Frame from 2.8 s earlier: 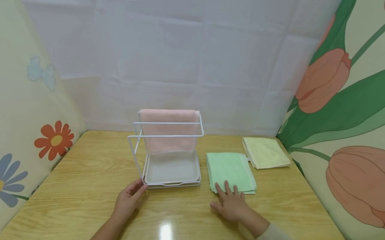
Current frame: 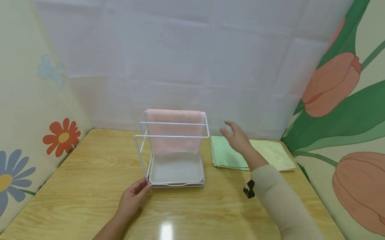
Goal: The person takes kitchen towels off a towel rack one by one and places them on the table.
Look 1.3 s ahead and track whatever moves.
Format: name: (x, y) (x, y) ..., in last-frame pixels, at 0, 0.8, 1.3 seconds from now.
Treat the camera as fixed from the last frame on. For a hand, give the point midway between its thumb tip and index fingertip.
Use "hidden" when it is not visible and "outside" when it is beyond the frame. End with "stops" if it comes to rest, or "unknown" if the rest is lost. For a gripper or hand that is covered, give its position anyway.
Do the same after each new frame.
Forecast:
right hand: (210, 124) (191, 105) (175, 105)

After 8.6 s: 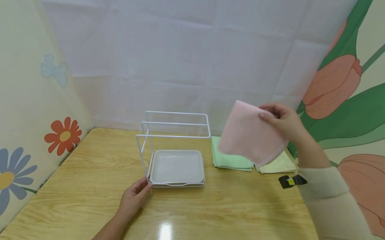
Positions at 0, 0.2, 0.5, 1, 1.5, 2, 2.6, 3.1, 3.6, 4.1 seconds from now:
pink towel: (253, 134) (251, 141) (246, 151) (244, 168) (245, 185) (246, 199) (242, 194) (239, 192) stops
right hand: (246, 112) (243, 120) (237, 132) (234, 149) (234, 165) (233, 177) (226, 167) (223, 165) stops

